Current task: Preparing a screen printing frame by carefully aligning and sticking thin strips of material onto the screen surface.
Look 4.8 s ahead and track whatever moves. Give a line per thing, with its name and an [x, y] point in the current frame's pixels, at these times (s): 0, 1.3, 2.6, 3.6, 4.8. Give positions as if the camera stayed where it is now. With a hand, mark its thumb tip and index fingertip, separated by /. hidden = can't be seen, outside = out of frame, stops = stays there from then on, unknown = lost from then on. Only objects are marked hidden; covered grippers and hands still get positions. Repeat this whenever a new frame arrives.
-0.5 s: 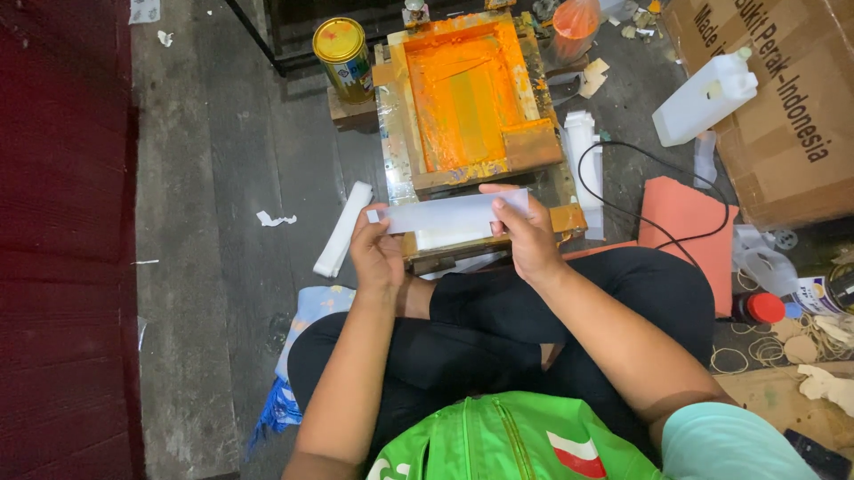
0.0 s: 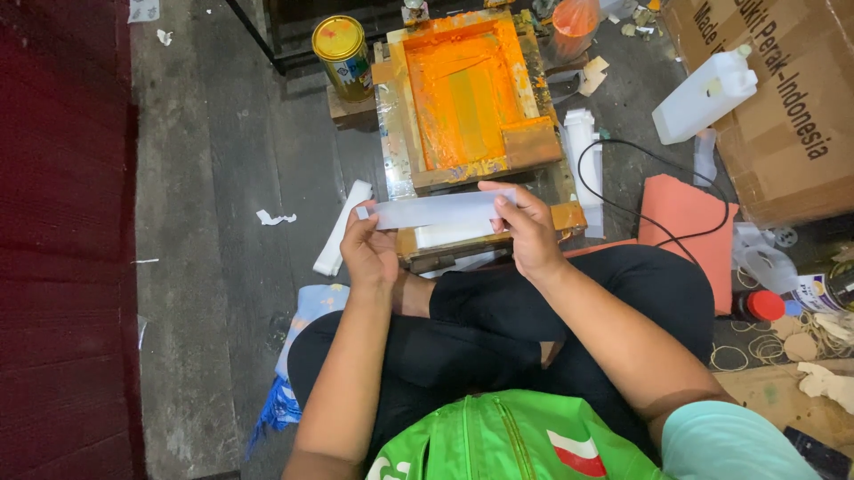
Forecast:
translucent white plastic strip: [438, 211] [416, 216] [415, 229] [462, 198] [474, 198]
left hand: [376, 219]/[372, 205] [411, 220]/[413, 189] [457, 239]/[453, 218] [395, 213]/[390, 205] [400, 215]/[396, 211]
right hand: [499, 199]/[485, 183] [488, 209]/[477, 194] [461, 236]/[461, 226] [529, 192]/[528, 184] [554, 185]/[543, 180]

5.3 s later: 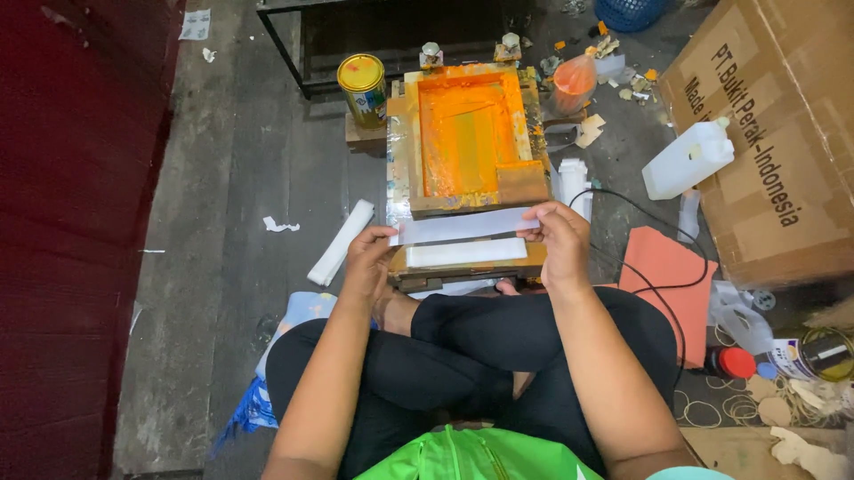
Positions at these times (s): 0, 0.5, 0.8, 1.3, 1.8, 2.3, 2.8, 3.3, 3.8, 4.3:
translucent white plastic strip: [464, 225] [465, 220] [464, 222] [470, 222] [494, 250] [510, 274] [509, 269] [490, 262] [452, 252] [430, 244]
left hand: [399, 240]/[397, 234] [394, 238]/[398, 222] [401, 235]/[394, 222] [406, 236]/[398, 224] [427, 251]/[419, 240] [443, 266]/[438, 256] [442, 265]/[433, 256] [424, 253]/[415, 248] [391, 241]/[381, 237] [366, 240]/[356, 234]
right hand: [542, 215]/[527, 215] [526, 219]/[541, 185] [522, 220]/[524, 209] [515, 218]/[514, 207] [457, 258]/[450, 234] [439, 267]/[428, 251] [442, 263]/[432, 251] [450, 258]/[440, 244] [458, 252]/[450, 238] [473, 242]/[466, 227]

